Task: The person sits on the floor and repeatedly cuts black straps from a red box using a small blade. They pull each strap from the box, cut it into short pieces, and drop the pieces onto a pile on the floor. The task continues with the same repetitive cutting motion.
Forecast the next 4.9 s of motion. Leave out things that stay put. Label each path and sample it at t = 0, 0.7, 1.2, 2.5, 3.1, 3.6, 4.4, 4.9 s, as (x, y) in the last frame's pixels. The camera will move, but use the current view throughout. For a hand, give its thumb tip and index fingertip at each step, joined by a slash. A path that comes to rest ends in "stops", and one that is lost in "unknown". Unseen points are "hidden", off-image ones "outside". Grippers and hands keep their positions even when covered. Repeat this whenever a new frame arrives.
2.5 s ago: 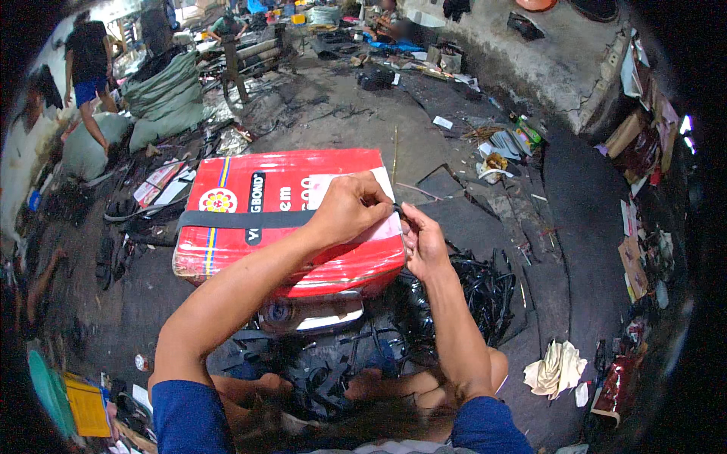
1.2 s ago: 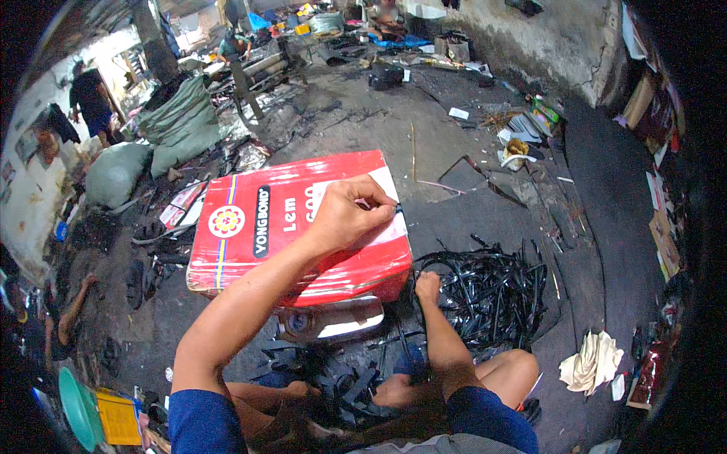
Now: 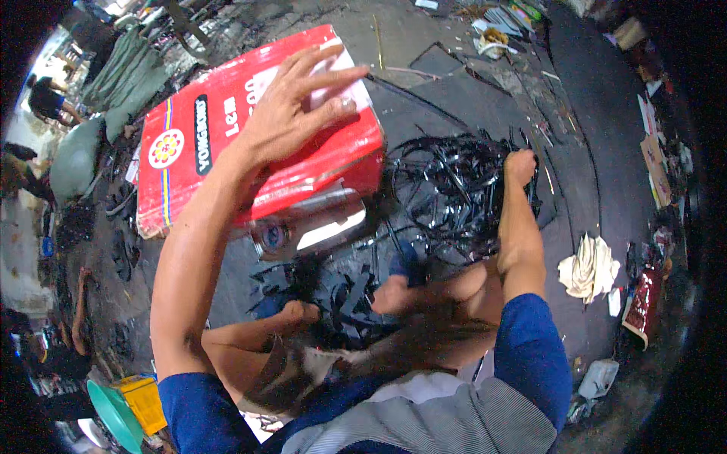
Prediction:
black strap: hidden hidden (315, 300) (207, 161) (223, 150) stops
left hand: (348, 108)/(356, 72) (350, 289)/(371, 258) (303, 328)/(304, 278) (142, 226)/(143, 231) (321, 97)/(312, 73) (327, 107)/(321, 95) (323, 100)/(321, 100) (343, 89)/(339, 88)
right hand: (513, 150)/(520, 156) (363, 294)/(355, 284) (337, 329)/(337, 312) (329, 92)/(339, 93) (328, 94)/(331, 70) (350, 102)/(347, 89) (349, 94)/(356, 64) (356, 69)/(367, 84)

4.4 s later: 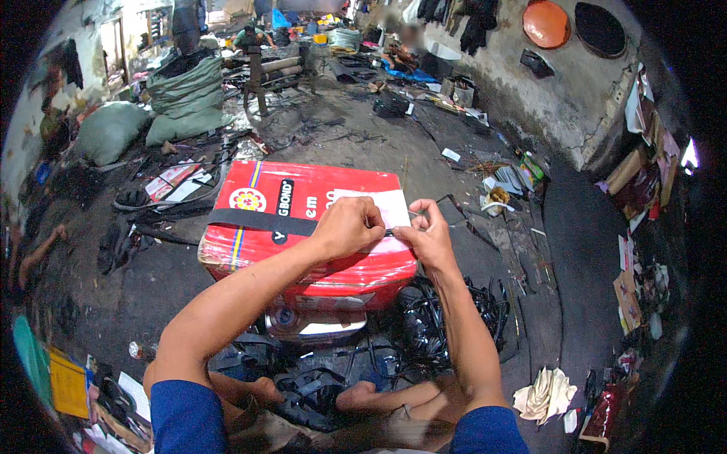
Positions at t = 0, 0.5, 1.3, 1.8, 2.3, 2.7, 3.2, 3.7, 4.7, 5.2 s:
black strap: (293, 225) (294, 229) (294, 229) (399, 275) (403, 274) (401, 282) hidden hidden hidden hidden
black strap: hidden hidden hidden hidden hidden hidden hidden (396, 351) (281, 219) (301, 219)
left hand: (379, 229)/(377, 228) (396, 227)/(393, 224) (396, 226)/(394, 224) (400, 226)/(399, 224) (393, 228)/(402, 224) (401, 231)/(406, 214) (308, 373)/(303, 363) (387, 353)/(385, 351) (183, 199)/(183, 181) (385, 229)/(382, 218)
right hand: (395, 231)/(407, 210) (407, 214)/(410, 228) (397, 222)/(396, 235) (392, 302)/(392, 311) (399, 318)/(401, 323) (412, 326)/(418, 327) (529, 276)/(525, 279) (404, 362)/(400, 341) (384, 223)/(383, 217) (451, 202)/(448, 188)

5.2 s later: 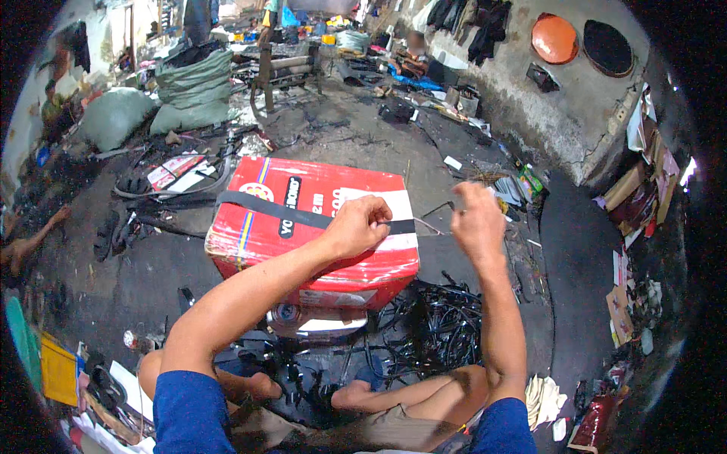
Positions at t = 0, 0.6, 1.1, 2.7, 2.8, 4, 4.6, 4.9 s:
black strap: (304, 217) (293, 217) (293, 215) (302, 220) (303, 217) (380, 281) (401, 267) (400, 291)
left hand: (387, 230)/(384, 220) (382, 229)/(382, 224) (390, 233)/(389, 226) (404, 231)/(402, 231) (405, 229)/(402, 229) (392, 224)/(389, 224) (392, 227)/(403, 222) (399, 235)/(412, 223)
right hand: (452, 207)/(450, 193) (401, 232)/(400, 224) (402, 237)/(404, 226) (413, 228)/(414, 240) (414, 227)/(414, 239) (375, 312)/(377, 316) (410, 323)/(415, 324) (414, 329)/(420, 330)

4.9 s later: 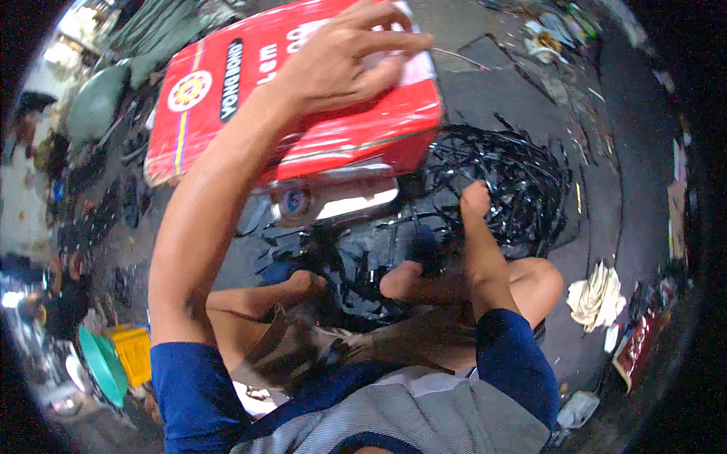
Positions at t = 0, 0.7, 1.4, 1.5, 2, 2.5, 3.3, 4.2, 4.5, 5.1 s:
black strap: hidden hidden (393, 225) (383, 232) (381, 301) (244, 84) (247, 91) (266, 80) (271, 78) (283, 74)
left hand: (405, 65)/(424, 43) (341, 256)/(346, 241) (356, 245)/(351, 219) (349, 254)/(342, 232) (384, 307)/(397, 280) (148, 148)/(148, 147) (375, 66)/(376, 55) (377, 64)/(375, 61) (391, 54)/(389, 51) (428, 54)/(423, 53)
right hand: (471, 188)/(479, 189) (581, 107)/(589, 112) (400, 255)/(398, 245) (408, 252)/(404, 243) (388, 331)/(391, 312) (410, 41)/(410, 56) (396, 62)/(394, 48) (413, 61)/(425, 54) (421, 49)/(438, 41) (458, 48)/(454, 63)

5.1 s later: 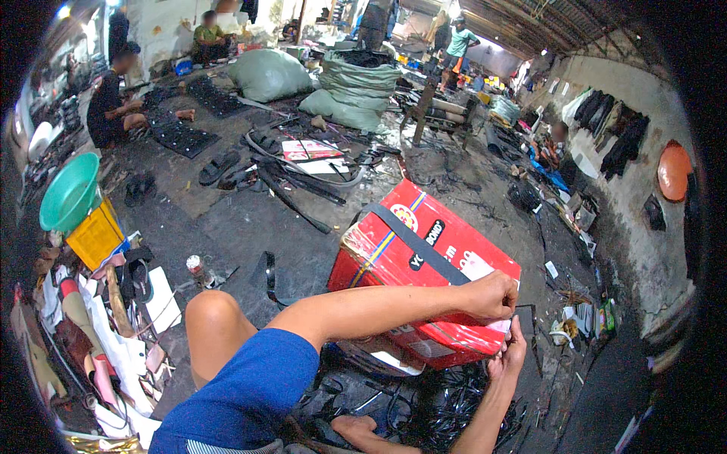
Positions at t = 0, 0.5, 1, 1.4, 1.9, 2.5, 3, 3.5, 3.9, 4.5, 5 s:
black strap: (429, 254) (425, 256) (465, 351) (457, 375) (485, 420) (438, 397) (529, 399) hidden hidden hidden hidden
black strap: hidden hidden hidden hidden hidden hidden hidden hidden hidden (368, 404) (422, 390)
left hand: (507, 313)/(505, 310) (499, 308)/(499, 308) (499, 305)/(498, 305) (493, 312)/(495, 312) (451, 421)/(442, 431) (349, 369)/(345, 381) (337, 382)/(350, 371) (376, 394)/(382, 387) (327, 402)/(333, 386) (356, 410)/(348, 403) (415, 403)/(422, 385)
right hand: (519, 316)/(511, 323) (514, 294)/(509, 302) (431, 375)/(432, 378) (451, 382)/(453, 385) (544, 384)/(545, 384) (558, 385)/(560, 388) (615, 383)/(616, 387) (387, 400)/(393, 388) (396, 398)/(391, 398) (395, 399)/(393, 399) (421, 394)/(431, 379)

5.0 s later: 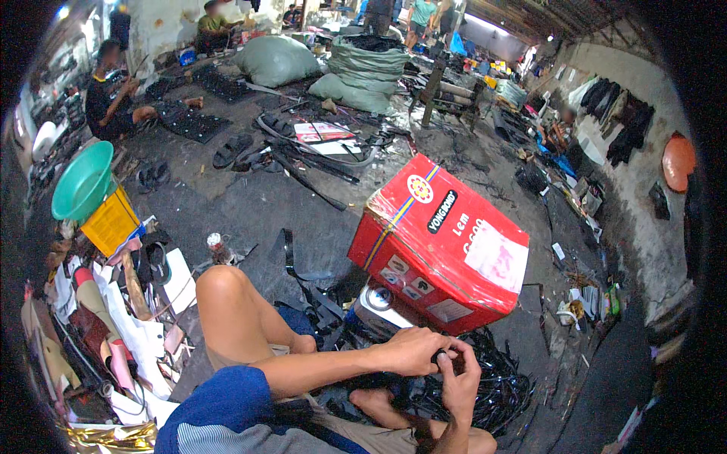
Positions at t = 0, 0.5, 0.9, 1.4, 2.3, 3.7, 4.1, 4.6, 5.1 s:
black strap: (441, 356) (486, 427) (461, 319) (444, 246) (442, 237) (434, 225) (430, 223) (431, 226) (435, 232)
left hand: (434, 370)/(440, 352) (381, 366)/(401, 346) (432, 324)/(453, 291) (383, 198)/(373, 196) (369, 183)/(360, 190) (501, 279)/(503, 270) (500, 274)/(499, 268) (501, 267)/(499, 268) (515, 279)/(513, 276)
right hand: (440, 359)/(449, 345) (550, 373)/(541, 370) (470, 344)/(484, 318) (495, 288)/(488, 292) (505, 292)/(503, 299) (512, 283)/(515, 277) (509, 280)/(515, 275) (514, 273)/(518, 278) (524, 282)/(520, 294)

